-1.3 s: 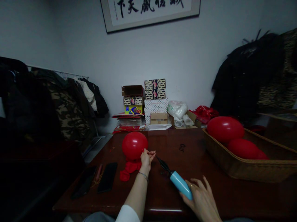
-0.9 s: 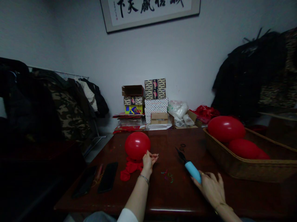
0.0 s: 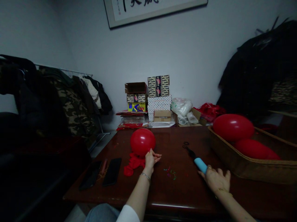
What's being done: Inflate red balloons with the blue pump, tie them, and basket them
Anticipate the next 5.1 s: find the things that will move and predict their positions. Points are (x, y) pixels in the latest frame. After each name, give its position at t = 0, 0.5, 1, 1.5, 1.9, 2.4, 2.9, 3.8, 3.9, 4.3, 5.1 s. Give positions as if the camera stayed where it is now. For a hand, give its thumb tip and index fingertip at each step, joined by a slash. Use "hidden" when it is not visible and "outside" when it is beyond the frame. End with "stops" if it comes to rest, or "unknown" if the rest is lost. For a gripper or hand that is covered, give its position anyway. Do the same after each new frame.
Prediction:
inflated red balloon: (142, 142) (146, 139) (164, 138) (169, 151) (159, 159) (156, 164) (153, 167) (152, 169) (151, 169) (150, 170) (150, 176)
blue balloon pump: (203, 167) (210, 173) stops
left hand: (152, 148)/(153, 154) (154, 147)/(155, 154) (159, 155)/(155, 161) (155, 156)/(151, 158) (152, 154)/(156, 149) (149, 158)/(154, 154) (151, 161)/(154, 156) (150, 162)/(154, 158) (149, 160)/(152, 156) stops
right hand: (201, 171)/(208, 168) (186, 161)/(190, 150) (161, 161)/(160, 143) (157, 162)/(157, 145) (154, 163)/(157, 143) (152, 169)/(154, 146) (152, 172)/(154, 146) (153, 174)/(155, 147) (152, 173)/(156, 149) (147, 176)/(152, 152) (146, 178)/(153, 147)

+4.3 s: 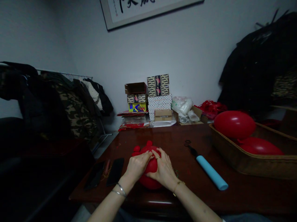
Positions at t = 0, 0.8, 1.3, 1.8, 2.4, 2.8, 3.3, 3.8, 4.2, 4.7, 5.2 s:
inflated red balloon: (151, 168) (152, 174) (154, 174) (155, 175) stops
left hand: (151, 159)/(152, 155) (150, 159)/(154, 154) (152, 160)/(155, 156) (155, 161)/(157, 157) (156, 162)/(158, 159) (157, 161)/(158, 158) (156, 160)/(157, 156) (156, 160)/(158, 156) stops
right hand: (149, 174)/(153, 151) (148, 176)/(154, 146) (168, 157)/(168, 145) (178, 166)/(177, 164) (177, 168)/(175, 169) (178, 161)/(176, 161) (163, 155)/(161, 154) (162, 158)/(159, 157) (162, 163)/(161, 167) (164, 161)/(158, 154) (162, 156)/(162, 150)

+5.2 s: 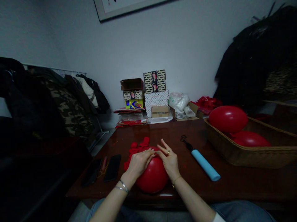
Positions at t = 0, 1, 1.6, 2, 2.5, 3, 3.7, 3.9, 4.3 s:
left hand: (153, 157)/(155, 153) (151, 157)/(152, 155) (145, 151)/(149, 149) (150, 157)/(153, 154) (149, 155)/(153, 156) (150, 157)/(153, 157) (149, 160)/(154, 157) (147, 161)/(154, 157) (146, 161)/(153, 159)
right hand: (158, 151)/(157, 146) (149, 159)/(146, 155) (149, 157)/(146, 157) (149, 159)/(145, 160) (149, 160)/(145, 159) (149, 160)/(148, 162) stops

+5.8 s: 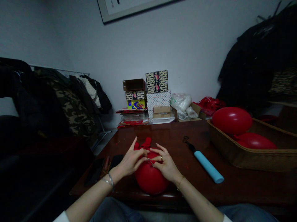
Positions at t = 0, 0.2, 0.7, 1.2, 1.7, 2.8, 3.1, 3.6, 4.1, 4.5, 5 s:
inflated red balloon: (152, 173) (152, 173) (152, 174) (151, 170) (153, 169) (156, 169) (157, 169) (156, 170) (157, 171) (157, 170) (156, 168)
left hand: (146, 157)/(148, 158) (146, 161)/(149, 160) (145, 164)/(141, 171) (147, 157)/(148, 149) (154, 163)/(154, 155) (152, 161)/(155, 162) (152, 160)/(156, 161) (152, 158)/(152, 159) (151, 157)/(153, 156) (151, 156)/(151, 156) (150, 156)/(148, 156)
right hand: (153, 163)/(149, 162) (153, 162)/(150, 161) (152, 159)/(150, 159) (154, 159)/(150, 155) (155, 161)/(150, 160) (158, 156)/(151, 157) (161, 159)/(160, 161) (158, 162)/(166, 168) (158, 152)/(155, 145) (155, 155)/(155, 148) (151, 159)/(150, 158)

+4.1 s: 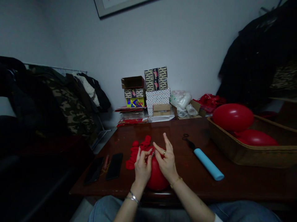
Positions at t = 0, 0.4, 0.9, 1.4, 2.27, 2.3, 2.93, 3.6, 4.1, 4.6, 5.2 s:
inflated red balloon: (156, 170) (157, 169) (156, 167) (155, 166) (157, 162) (157, 162) (153, 163) (153, 167) stops
left hand: (150, 156)/(152, 155) (150, 155)/(150, 155) (149, 155)/(147, 155) (148, 163)/(151, 157) (148, 162)/(150, 159) (148, 162)/(151, 159) (145, 159)/(145, 156) (150, 162)/(150, 152) (145, 157)/(148, 151) (150, 158)/(151, 152) (144, 156)/(147, 153)
right hand: (158, 151)/(154, 144) (154, 153)/(154, 147) (151, 158)/(149, 157) (152, 158)/(151, 159) (153, 160)/(151, 160) (153, 160)/(151, 160) (153, 162)/(150, 161) (154, 158)/(151, 158) (151, 159)/(149, 158) (153, 158)/(149, 158) (154, 157)/(152, 152)

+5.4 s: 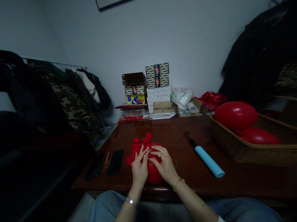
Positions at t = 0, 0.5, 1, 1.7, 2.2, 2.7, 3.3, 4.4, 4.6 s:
inflated red balloon: (154, 163) (153, 162) (153, 160) (154, 159) (155, 156) (162, 149) (188, 136) (257, 121) (258, 118)
left hand: (147, 154)/(149, 149) (149, 160)/(153, 157) (151, 159)/(154, 155) (147, 161)/(154, 150) (148, 160)/(154, 150) (156, 154)/(164, 145) (184, 141)/(194, 134) (249, 125)/(268, 118) (255, 121)/(275, 113)
right hand: (152, 158)/(150, 153) (152, 175)/(156, 146) (157, 179)/(159, 145) (158, 175)/(160, 146) (162, 171)/(161, 144) (171, 164)/(171, 138) (198, 152)/(204, 128) (256, 138)/(291, 115) (260, 135)/(296, 111)

